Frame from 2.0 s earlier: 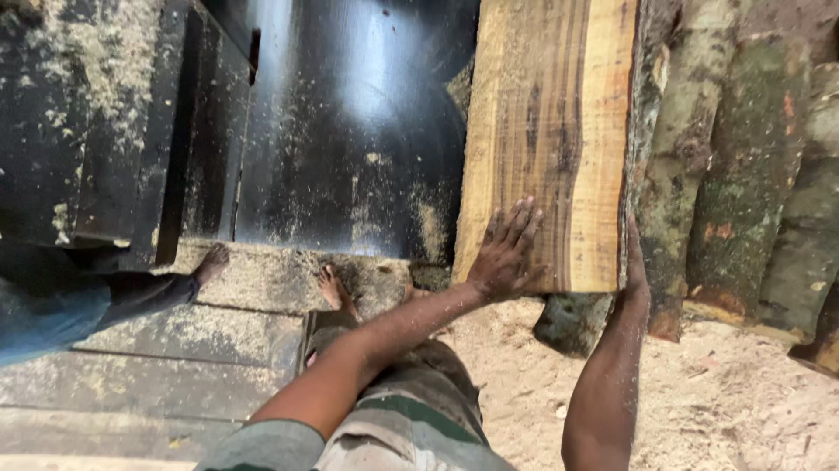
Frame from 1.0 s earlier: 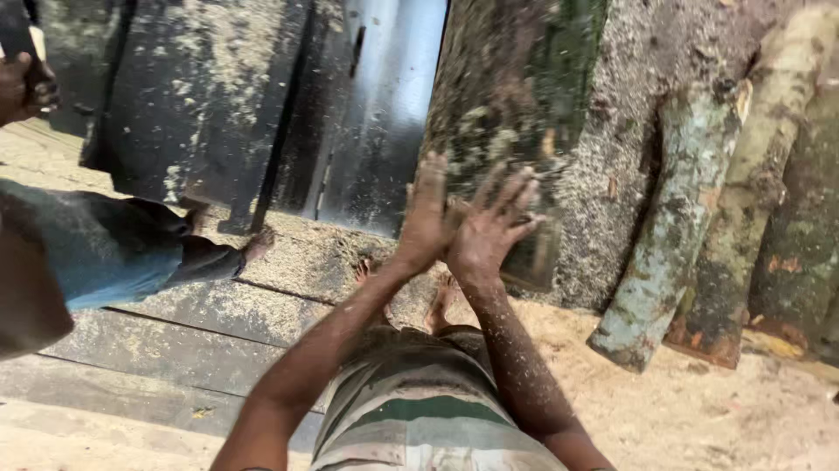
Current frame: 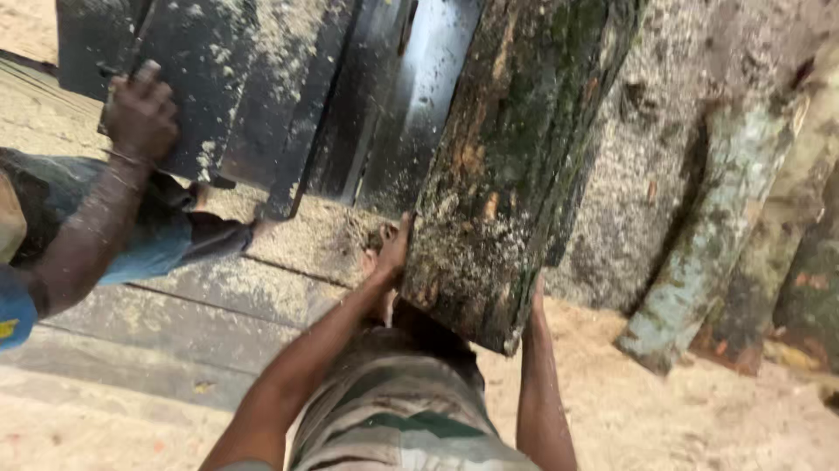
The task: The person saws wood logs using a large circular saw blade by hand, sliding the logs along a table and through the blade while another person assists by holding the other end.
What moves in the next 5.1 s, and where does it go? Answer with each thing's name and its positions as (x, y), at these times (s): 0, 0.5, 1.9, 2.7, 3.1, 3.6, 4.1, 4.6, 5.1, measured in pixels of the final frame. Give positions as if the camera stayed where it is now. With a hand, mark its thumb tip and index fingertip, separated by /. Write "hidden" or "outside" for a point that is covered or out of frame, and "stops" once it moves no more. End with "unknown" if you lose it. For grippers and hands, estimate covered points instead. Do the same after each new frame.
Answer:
large mossy log with sawn face: (514, 150) (497, 156) (454, 209) (465, 155) (470, 116) (472, 38) (431, 120) (427, 84) (441, 66)
left hand: (401, 220)/(397, 231) (379, 195)/(394, 206) (333, 311)/(341, 305) (357, 253)/(365, 259) (360, 208)/(369, 239) (362, 153)/(357, 172) (318, 201)/(328, 183) (302, 179)/(324, 161) (312, 133)/(337, 126)
right hand: (542, 271)/(513, 271) (500, 262)/(487, 255) (466, 333)/(453, 319) (487, 274)/(474, 262) (507, 225)/(486, 217) (505, 242)/(520, 226) (419, 272)/(466, 236) (452, 227)/(474, 199) (470, 194)/(486, 176)

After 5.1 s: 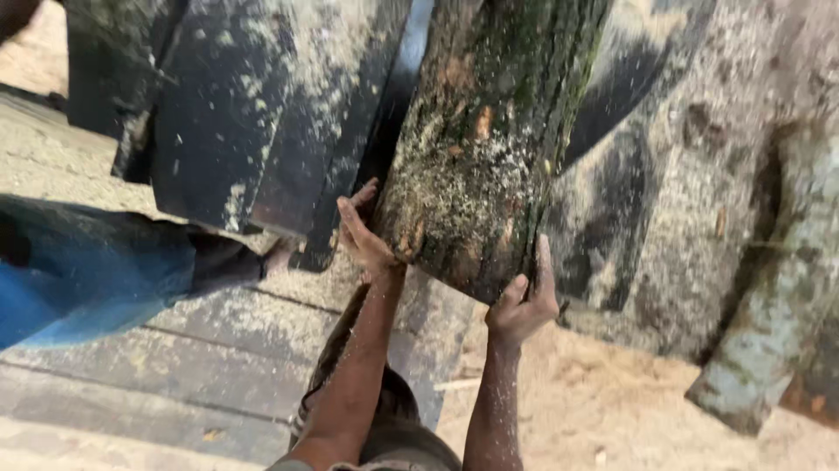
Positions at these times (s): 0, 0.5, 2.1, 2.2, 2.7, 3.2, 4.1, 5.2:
large mossy log with sawn face: (492, 124) (504, 12) outside outside outside (665, 166) (693, 237) (693, 237)
narrow bark-covered slab: hidden hidden hidden hidden hidden hidden (506, 236) (437, 284)
left hand: (340, 199)/(367, 186) (354, 87)/(387, 81) unknown
right hand: (524, 272)/(540, 245) (554, 148)/(571, 121) (679, 92)/(682, 90) (661, 149)/(659, 144) (674, 185)/(669, 177) (680, 238)/(746, 221) (523, 355)/(582, 334) (410, 397)/(454, 359)

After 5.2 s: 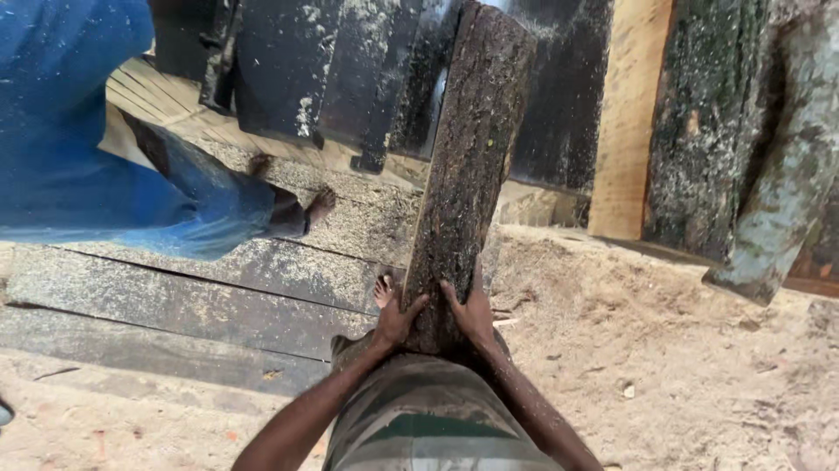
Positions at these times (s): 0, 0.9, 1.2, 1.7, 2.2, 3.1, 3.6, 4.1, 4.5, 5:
narrow bark-covered slab: (465, 177) (503, 49) (490, 33) (486, 5) outside outside (504, 97) (439, 135) (460, 120) (426, 40)
left hand: (424, 299)/(414, 287) (457, 158)/(425, 129) (457, 146)/(417, 103) (420, 124)/(428, 76) (418, 172)/(401, 141) (348, 250)/(333, 243) (457, 214)/(447, 201) (398, 242)/(395, 243) (422, 247)/(397, 223) (364, 178)/(385, 147)
right hand: (444, 285)/(481, 257) (468, 145)/(513, 115) (468, 138)/(506, 104) (474, 136)/(497, 85) (509, 12)/outside (552, 36)/(581, 19) (467, 197)/(528, 170) (426, 192)/(461, 162) (458, 169)/(490, 140) (437, 63)/(460, 40)

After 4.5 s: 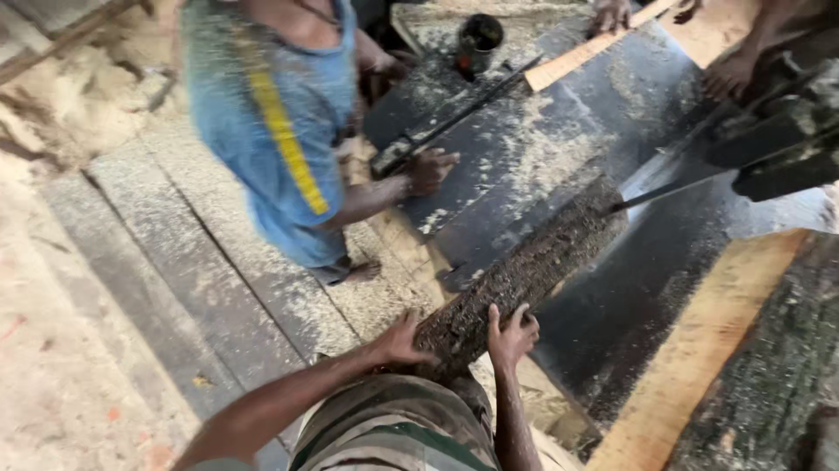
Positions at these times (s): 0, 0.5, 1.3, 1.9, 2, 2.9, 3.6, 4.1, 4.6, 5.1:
large mossy log with sawn face: (741, 360) (741, 360) (741, 360) (699, 405) (691, 397) (586, 366) (526, 340) (520, 334) (566, 344) (614, 360)
narrow bark-covered slab: (518, 277) (529, 213) (544, 204) hidden hidden hidden hidden hidden hidden hidden
left hand: (428, 351)/(417, 317) (426, 271)/(456, 261) (479, 299)/(496, 289) (532, 384)/(520, 409) (540, 380)/(537, 410) (416, 321)/(408, 326) (340, 386)/(347, 391) (357, 364)/(357, 376) (351, 350)/(349, 375) (388, 347)/(383, 355)
right hand: (491, 309)/(525, 304) (520, 227)/(544, 223) (483, 449)/(495, 441) outside outside (506, 418)/(478, 397) (490, 413)/(469, 391) (503, 391)/(488, 374) (540, 403)/(521, 386) (589, 432)/(574, 396)

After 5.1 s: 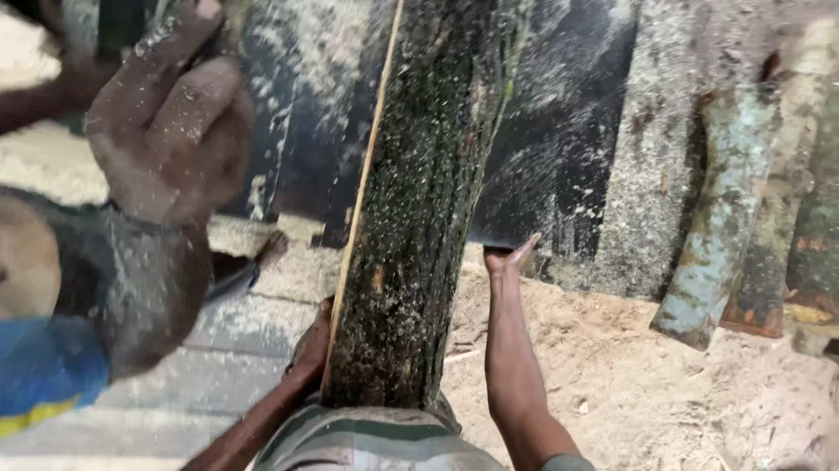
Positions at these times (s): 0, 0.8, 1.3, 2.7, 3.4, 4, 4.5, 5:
large mossy log with sawn face: (422, 190) (427, 94) (421, 116) (401, 42) outside outside outside outside
left hand: (321, 305)/(334, 309) (327, 205)/(341, 241) (326, 216)/(323, 193) (294, 148)/(318, 136) (269, 0)/outside outside unknown
right hand: (540, 236)/(514, 217) (518, 212)/(502, 216) (443, 257)/(454, 221) (453, 180)/(451, 152) (443, 84)/(446, 55) (452, 8)/outside outside outside

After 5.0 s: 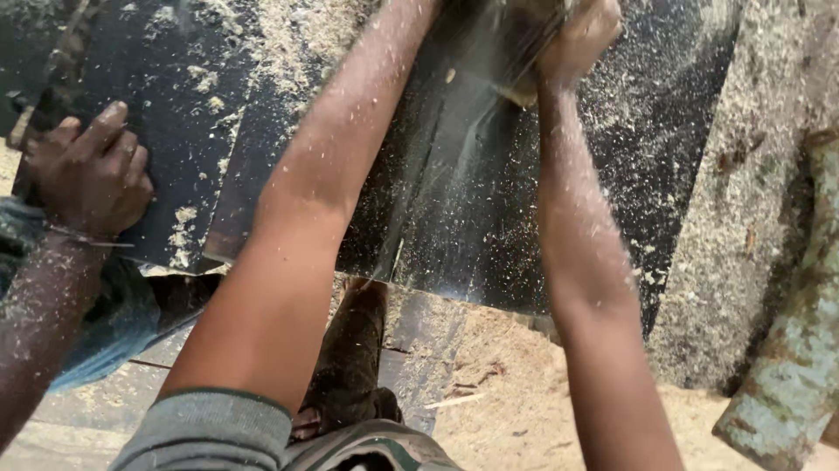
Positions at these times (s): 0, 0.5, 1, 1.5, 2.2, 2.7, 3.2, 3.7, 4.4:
large mossy log with sawn face: (511, 33) (573, 66) (573, 66) (573, 66) (505, 299) (440, 328) (391, 297) (387, 292) (355, 242)
left hand: outside (277, 271)/(308, 247) outside outside/(290, 463) (423, 391)/(421, 386) (319, 443)/(339, 470) (296, 441)/(322, 464) (286, 447)/(315, 467) (259, 405)/(282, 398)
right hand: outside (575, 145)/(614, 118) (561, 306)/(582, 284) (545, 230)/(616, 193) outside/(538, 450) (475, 353)/(442, 322) (436, 331)/(407, 302) (424, 322)/(408, 305) (395, 285)/(411, 254)

